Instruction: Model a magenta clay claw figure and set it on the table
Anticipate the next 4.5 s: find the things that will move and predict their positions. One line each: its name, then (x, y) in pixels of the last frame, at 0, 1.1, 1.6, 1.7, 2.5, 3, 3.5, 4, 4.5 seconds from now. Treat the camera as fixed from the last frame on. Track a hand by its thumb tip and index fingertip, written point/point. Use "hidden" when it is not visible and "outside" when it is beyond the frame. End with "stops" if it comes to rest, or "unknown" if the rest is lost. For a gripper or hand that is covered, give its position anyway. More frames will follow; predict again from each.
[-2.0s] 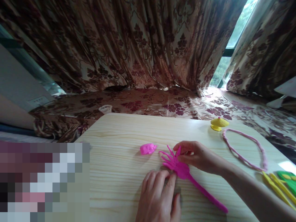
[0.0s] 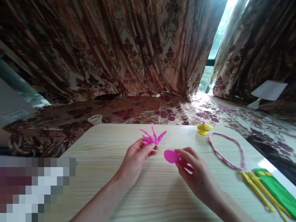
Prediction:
magenta clay claw fingers: (154, 139) (161, 139) (163, 143) (163, 143) (165, 144) (164, 144) (162, 144) (166, 146) (167, 146)
left hand: (155, 144)/(157, 143) (161, 146)/(162, 144) (162, 149)/(165, 148) (162, 150)/(165, 149) (165, 152)/(168, 151) (163, 151)/(167, 149) (163, 151)/(166, 149) (166, 152)/(169, 153) (167, 153)/(170, 153)

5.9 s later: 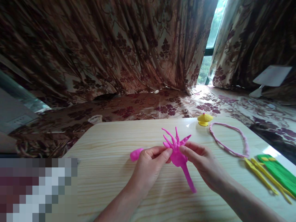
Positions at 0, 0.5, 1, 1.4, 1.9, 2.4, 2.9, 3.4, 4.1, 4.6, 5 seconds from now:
left hand: (172, 150)/(175, 147) (172, 149)/(175, 146) (168, 146)/(168, 147) (170, 148)/(171, 148) (174, 150)/(175, 150) (173, 150)/(174, 148) (173, 151)/(174, 149) (175, 152)/(176, 149) (175, 149)/(179, 155) (176, 149)/(180, 152) (174, 148)/(175, 149)
right hand: (181, 147)/(173, 147) (182, 147)/(174, 147) (181, 147)/(175, 147) (178, 150)/(173, 148) (175, 152)/(171, 152) (178, 150)/(172, 149) (179, 149)/(173, 147) (178, 149)/(171, 147) (180, 148)/(173, 148) (181, 146)/(174, 146) (180, 148)/(173, 148)

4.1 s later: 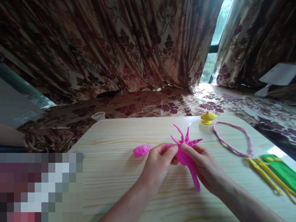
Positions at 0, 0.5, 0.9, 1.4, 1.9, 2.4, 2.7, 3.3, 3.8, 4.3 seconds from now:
magenta clay claw fingers: (184, 142) (184, 141) (182, 142) (182, 144) (181, 144) (181, 141) (167, 130) (173, 135) (174, 138) (171, 151)
magenta clay palm with long stem: (185, 159) (186, 159) (182, 161) (183, 164) (181, 165) (182, 160) (174, 145) (178, 151) (177, 155) (180, 168)
left hand: (178, 146)/(183, 153) (179, 146)/(183, 150) (178, 145)/(178, 146) (179, 147)/(180, 150) (177, 147)/(177, 151) (178, 146)/(179, 146) (167, 137)/(167, 137) (172, 141)/(174, 140) (172, 144)/(174, 144) (174, 161)/(174, 156)
right hand: (183, 145)/(176, 145) (185, 144)/(177, 143) (184, 145)/(176, 145) (184, 145)/(179, 149) (183, 146)/(179, 150) (185, 145)/(175, 142) (175, 155)/(173, 163) (182, 146)/(175, 148) (181, 150)/(174, 151) (189, 164)/(177, 157)

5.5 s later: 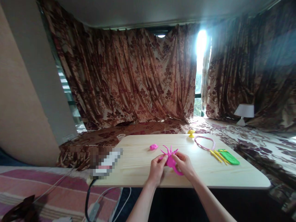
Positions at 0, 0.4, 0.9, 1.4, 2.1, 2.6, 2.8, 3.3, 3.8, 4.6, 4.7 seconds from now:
right hand: (174, 153)/(172, 158) (174, 154)/(172, 157) (174, 154)/(173, 156) (173, 155)/(172, 155) (174, 155)/(172, 156) (173, 157)/(171, 159) (171, 158)/(171, 160) (171, 160)/(170, 162) (169, 160)/(167, 162) stops

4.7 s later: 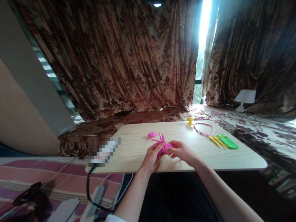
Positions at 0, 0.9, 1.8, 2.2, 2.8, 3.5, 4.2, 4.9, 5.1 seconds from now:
magenta clay claw fingers: (161, 142) (163, 142) (166, 139) (170, 149) (170, 153) (170, 153) (161, 150) (168, 152) (169, 153)
magenta clay palm with long stem: (168, 147) (170, 144) (170, 150) (172, 163) (172, 170) (172, 171) (166, 165) (171, 168) (172, 169)
left hand: (164, 144)/(166, 144) (165, 145)/(165, 146) (166, 144)/(169, 145) (169, 157)/(171, 152) (170, 158)/(174, 155) (169, 157)/(172, 157) (161, 152)/(163, 153) (169, 158)/(170, 154) (169, 158)/(171, 153)
right hand: (166, 149)/(165, 150) (167, 147)/(165, 146) (170, 144)/(166, 149) (178, 153)/(173, 155) (174, 158)/(174, 163) (176, 159)/(174, 161) (182, 155)/(180, 157) (175, 158)/(172, 155) (174, 159)/(171, 155)

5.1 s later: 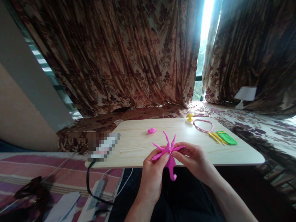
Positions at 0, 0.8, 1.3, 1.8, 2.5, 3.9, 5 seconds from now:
magenta clay palm with long stem: (171, 163) (171, 166) (169, 168) (171, 167) (171, 171) (174, 159) (174, 158)
left hand: (169, 152)/(170, 148) (170, 154)/(171, 149) (170, 153)/(170, 149) (170, 153)/(171, 148) (170, 154)/(172, 155) (168, 152)/(170, 150) (168, 152)/(168, 149)
right hand: (174, 153)/(170, 150) (173, 149)/(172, 152) (178, 144)/(173, 154) (174, 149)/(171, 147) (175, 145)/(173, 144) (175, 149)/(172, 153) (175, 151)/(170, 147)

